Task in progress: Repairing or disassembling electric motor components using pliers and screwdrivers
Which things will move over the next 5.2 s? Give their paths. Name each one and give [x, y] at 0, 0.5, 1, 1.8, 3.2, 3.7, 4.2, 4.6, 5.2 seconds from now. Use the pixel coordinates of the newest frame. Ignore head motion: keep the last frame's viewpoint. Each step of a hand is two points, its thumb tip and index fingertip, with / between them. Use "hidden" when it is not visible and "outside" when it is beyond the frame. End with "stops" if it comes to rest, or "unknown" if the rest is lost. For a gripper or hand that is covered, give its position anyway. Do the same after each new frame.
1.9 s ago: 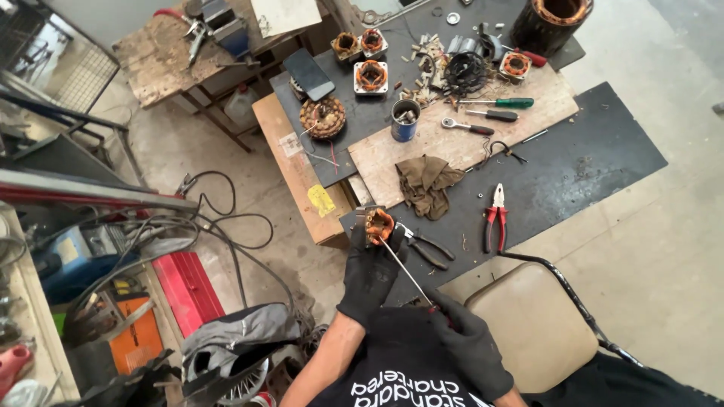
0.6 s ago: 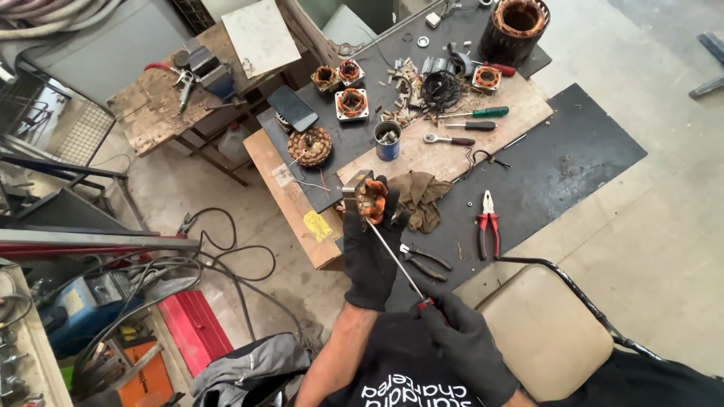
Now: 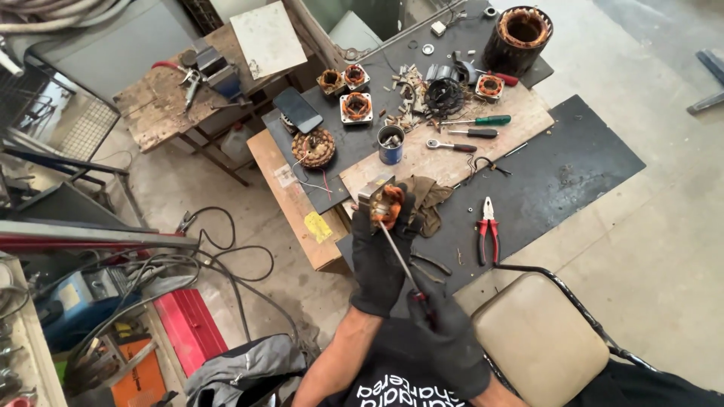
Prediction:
small motor stator with copper windings: [381, 202] [378, 252] [383, 239] [369, 228] [393, 246] [398, 255] [405, 297] [402, 318] [398, 337]
red-handled screwdriver: [407, 274] [427, 286] [434, 298] [402, 278] [407, 262] [420, 268] [414, 315] [427, 336] [436, 356]
left hand: [360, 215]/[388, 194] [392, 222]/[389, 195] [376, 225]/[378, 210] [338, 226]/[349, 200] [410, 272]/[390, 208] [420, 279]/[404, 228] [417, 320]/[418, 279] [424, 343]/[408, 297] [422, 366]/[404, 323]
right hand: [416, 306]/[416, 273] [452, 316]/[445, 287] [455, 336]/[445, 291] [421, 321]/[421, 290] [424, 291]/[418, 276] [439, 288]/[428, 287] [435, 331]/[424, 329] [440, 355]/[433, 352] [464, 373]/[448, 364]

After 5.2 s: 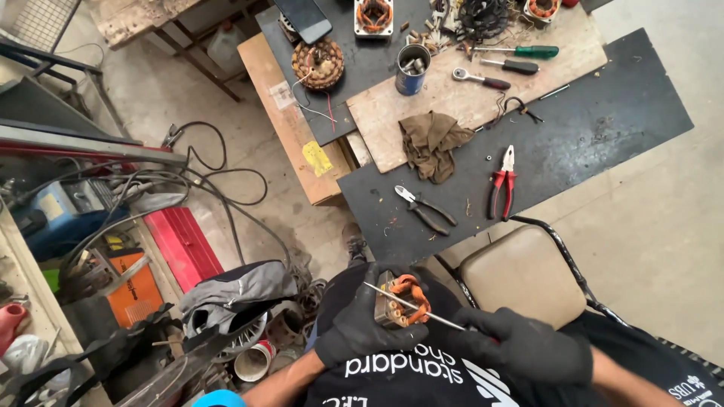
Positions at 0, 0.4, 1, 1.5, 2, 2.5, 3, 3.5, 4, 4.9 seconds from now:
small motor stator with copper windings: [399, 300] [382, 268] [367, 227] [383, 246] [384, 248] [382, 247] [376, 297] [394, 346] [485, 388] outside
red-handled screwdriver: [436, 318] [492, 173] [447, 181] stops
red-handled pliers: [505, 179] [505, 179] [505, 179] [505, 179] [507, 177] [523, 219] [444, 298] [449, 359] [493, 405] outside
left hand: [422, 333]/[408, 285] [386, 289]/[385, 258] [342, 213]/[365, 216] [386, 235]/[394, 231] [383, 267]/[385, 228] [362, 223]/[387, 234] [378, 258]/[418, 308] [411, 303]/[432, 378] [478, 400]/[509, 390] outside/[557, 400]
right hand: [464, 339]/[446, 326] [511, 206]/[495, 210] [447, 202]/[455, 181] [442, 214]/[442, 210] [487, 191]/[501, 182] [513, 261]/[513, 239] [471, 296]/[453, 280] [464, 358]/[490, 349] outside/[501, 397] outside

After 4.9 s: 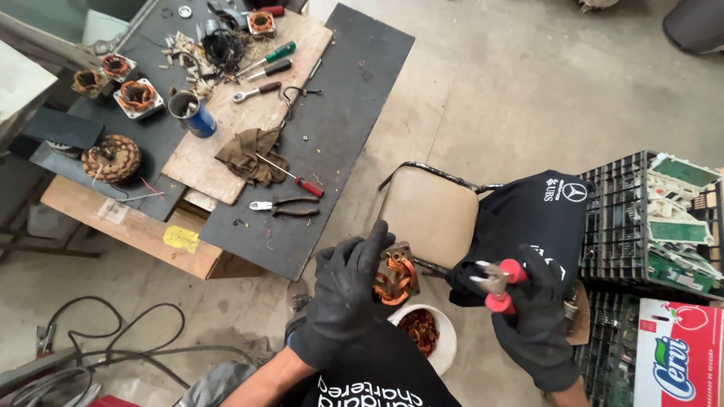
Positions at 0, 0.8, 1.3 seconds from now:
small motor stator with copper windings: [394, 276] [304, 272] [255, 252]
red-handled pliers: [500, 285] [391, 293] [314, 298]
left hand: [391, 291]/[376, 227] [303, 303]/[306, 244] [261, 270]/[257, 233]

